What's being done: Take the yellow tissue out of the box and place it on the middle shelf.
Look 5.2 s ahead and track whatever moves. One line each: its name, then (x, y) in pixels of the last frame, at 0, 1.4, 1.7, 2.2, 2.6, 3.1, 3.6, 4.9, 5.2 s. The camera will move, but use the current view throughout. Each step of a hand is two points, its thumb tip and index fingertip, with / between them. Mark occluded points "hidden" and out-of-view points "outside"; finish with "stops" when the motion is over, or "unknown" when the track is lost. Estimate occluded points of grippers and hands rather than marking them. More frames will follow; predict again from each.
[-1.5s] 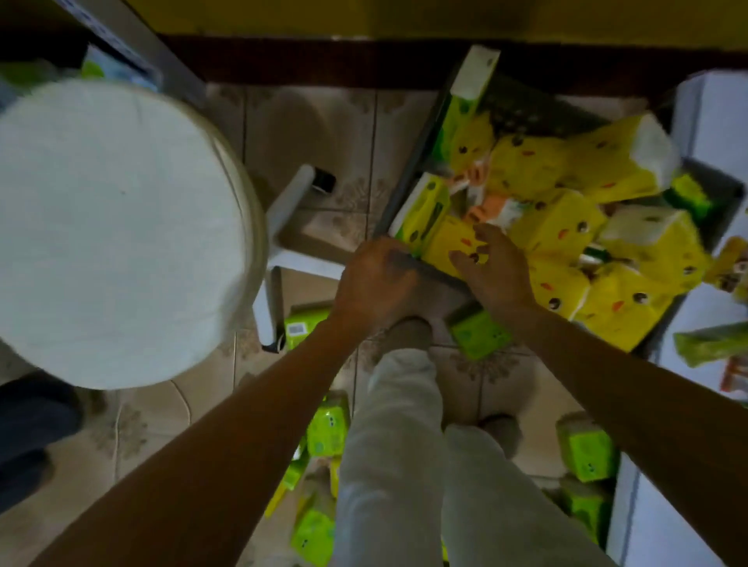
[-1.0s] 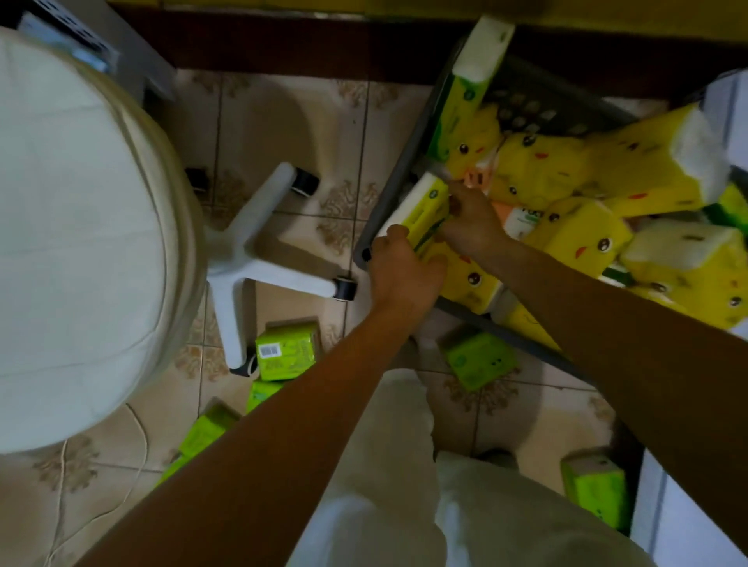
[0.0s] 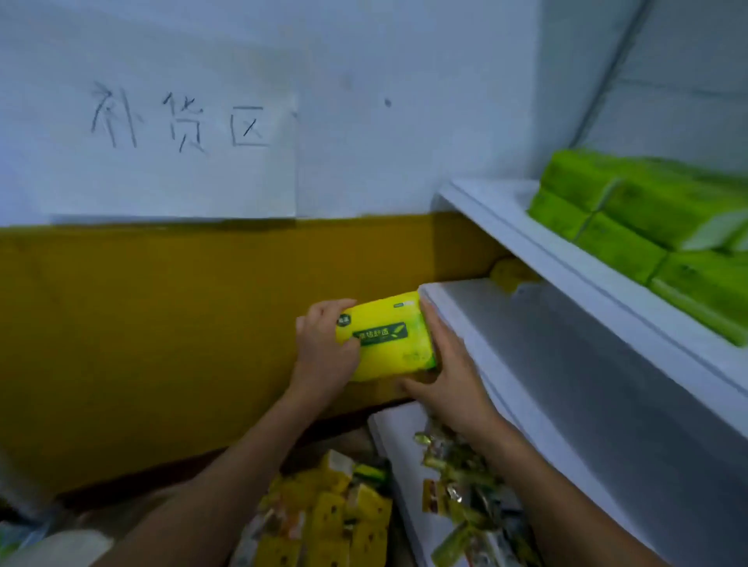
yellow tissue pack with green label: (257, 464) (257, 464) (257, 464) (257, 464) (257, 464) (257, 464) (257, 464) (280, 486) (299, 484)
left hand: (349, 342)/(357, 305) outside outside outside (666, 341)/(654, 299) (325, 384)/(314, 355) (268, 465)/(261, 451) (274, 496)/(279, 495) (286, 513)/(280, 491)

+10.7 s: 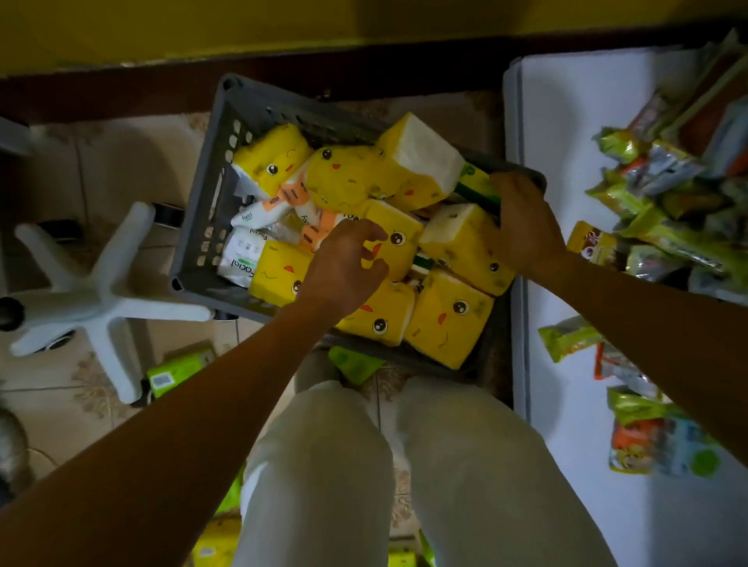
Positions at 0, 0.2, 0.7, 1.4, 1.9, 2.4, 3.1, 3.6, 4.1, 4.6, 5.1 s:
yellow tissue pack with green label: (477, 185) (477, 183) (508, 192) hidden hidden hidden hidden hidden hidden hidden hidden
left hand: (378, 259)/(384, 236) (378, 250)/(384, 230) (387, 252)/(393, 221) unknown
right hand: (485, 219)/(493, 180) (480, 200)/(489, 170) (529, 217)/(543, 175) unknown

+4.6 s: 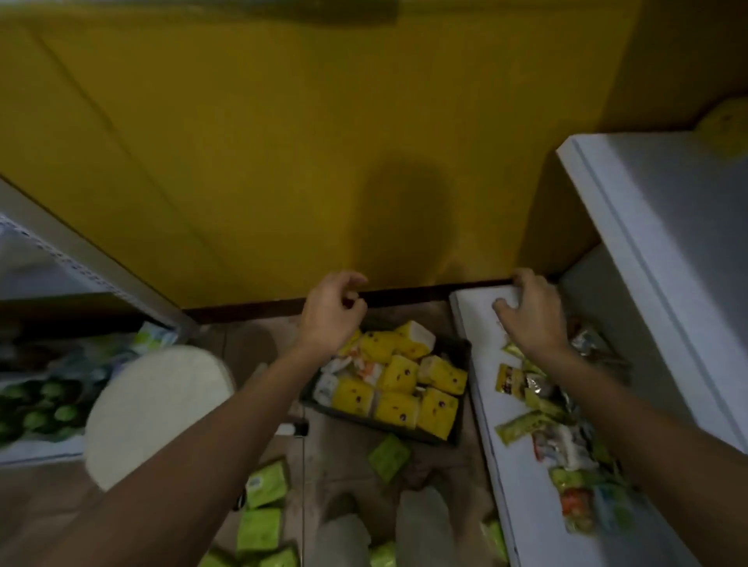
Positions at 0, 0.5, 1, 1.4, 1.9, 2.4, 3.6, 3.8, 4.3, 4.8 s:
yellow winking-face tissue pack: (413, 339) (413, 339) (406, 340) (425, 332) (483, 297) (596, 247) (694, 131) (694, 129) (701, 128) (701, 128)
left hand: (357, 291)/(365, 278) (352, 344)/(356, 335) (376, 350)/(380, 340) (403, 346)/(400, 323) (464, 306)/(462, 251) (571, 255)/(589, 205) (619, 175)/(627, 144) (619, 172)/(626, 143) (514, 205)/(516, 178) (428, 327)/(427, 308)
right hand: (497, 295)/(513, 273) (415, 355)/(426, 335) (414, 349)/(421, 329) (435, 337)/(453, 324) (502, 309)/(544, 280) (585, 281)/(642, 245) (678, 152)/(739, 140) (690, 146)/(736, 134) (562, 163)/(580, 141) (447, 339)/(457, 332)

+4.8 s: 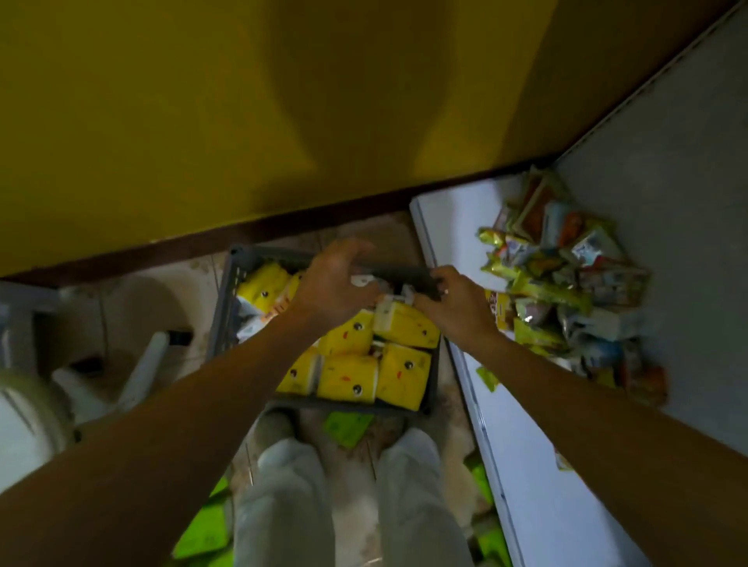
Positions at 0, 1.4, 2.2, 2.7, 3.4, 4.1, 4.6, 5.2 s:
yellow winking-face tissue pack: (407, 324) (384, 239) outside outside outside outside stops
left hand: (376, 281)/(371, 246) (393, 251)/(347, 221) outside outside outside outside (333, 282)/(338, 280) (386, 373)/(384, 364)
right hand: (411, 294)/(426, 276) (411, 222)/(419, 204) unknown

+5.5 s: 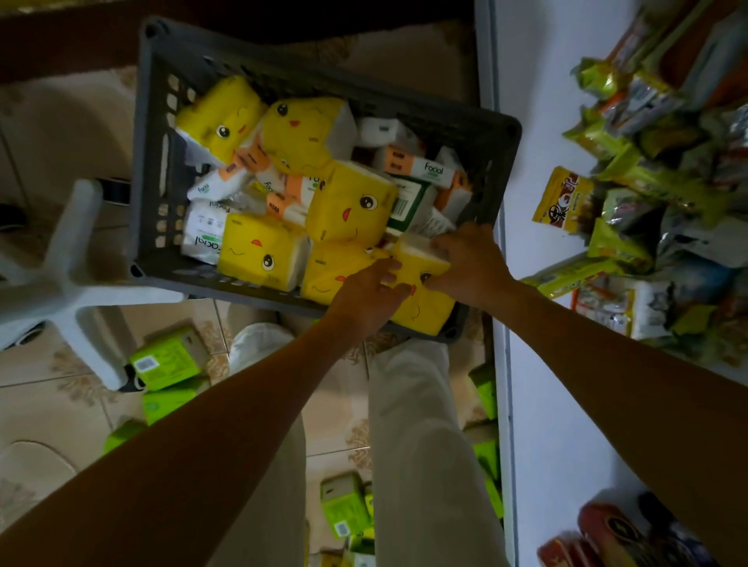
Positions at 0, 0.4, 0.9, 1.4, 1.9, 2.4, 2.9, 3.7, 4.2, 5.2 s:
yellow winking-face tissue pack: (421, 284) (434, 277) (519, 113) hidden hidden hidden hidden hidden hidden hidden
left hand: (409, 281)/(401, 262) (407, 288)/(410, 259) (415, 37)/outside unknown
right hand: (423, 280)/(433, 247) (432, 278)/(449, 227) (565, 59)/outside unknown

